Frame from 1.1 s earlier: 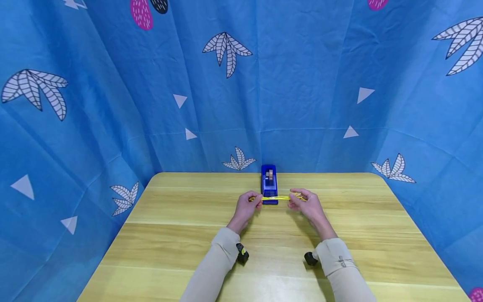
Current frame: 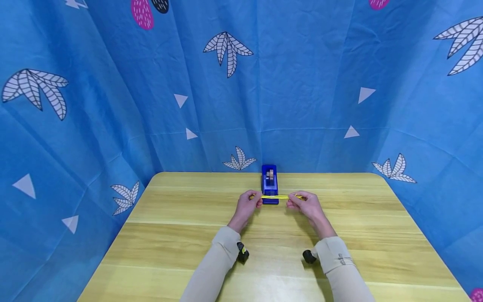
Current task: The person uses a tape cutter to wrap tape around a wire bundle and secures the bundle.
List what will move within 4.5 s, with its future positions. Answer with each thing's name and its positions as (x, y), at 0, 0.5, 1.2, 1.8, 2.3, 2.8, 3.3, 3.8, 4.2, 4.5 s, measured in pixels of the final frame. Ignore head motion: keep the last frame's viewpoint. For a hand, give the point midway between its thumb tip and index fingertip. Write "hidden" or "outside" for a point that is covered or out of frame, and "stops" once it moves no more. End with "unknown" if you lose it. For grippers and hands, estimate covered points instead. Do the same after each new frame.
left hand: (263, 193) (265, 194) (267, 194) (275, 191) stops
right hand: (290, 195) (290, 194) (289, 194) (289, 194) (287, 195) (275, 194) stops

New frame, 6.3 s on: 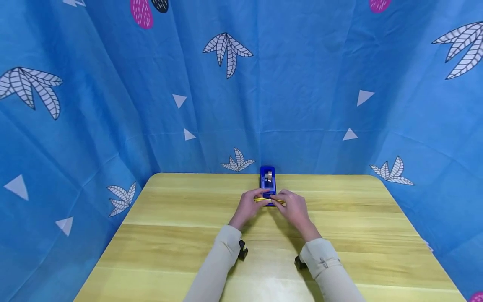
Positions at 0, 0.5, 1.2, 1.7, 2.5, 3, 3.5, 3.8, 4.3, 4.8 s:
left hand: (271, 194) (265, 202) (263, 200) (264, 200) stops

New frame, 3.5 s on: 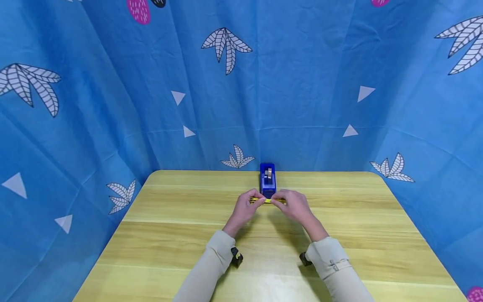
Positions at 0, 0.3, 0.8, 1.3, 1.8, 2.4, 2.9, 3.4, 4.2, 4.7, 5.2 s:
left hand: (266, 199) (266, 199) (266, 199) (267, 199) (266, 199) (264, 199) (259, 198) (258, 198) stops
right hand: (272, 201) (272, 201) (272, 201) (272, 201) (272, 201) (274, 201) (281, 200) (285, 197) stops

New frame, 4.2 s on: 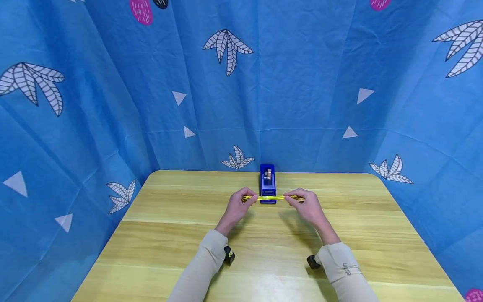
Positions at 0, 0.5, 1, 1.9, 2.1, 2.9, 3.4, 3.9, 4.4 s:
yellow wire bundle: (269, 198) (270, 198) (269, 198) (268, 207) stops
left hand: (258, 196) (258, 195) (257, 195) (253, 203) (253, 205) (253, 210) stops
right hand: (286, 195) (286, 195) (287, 196) (284, 206) (283, 207) stops

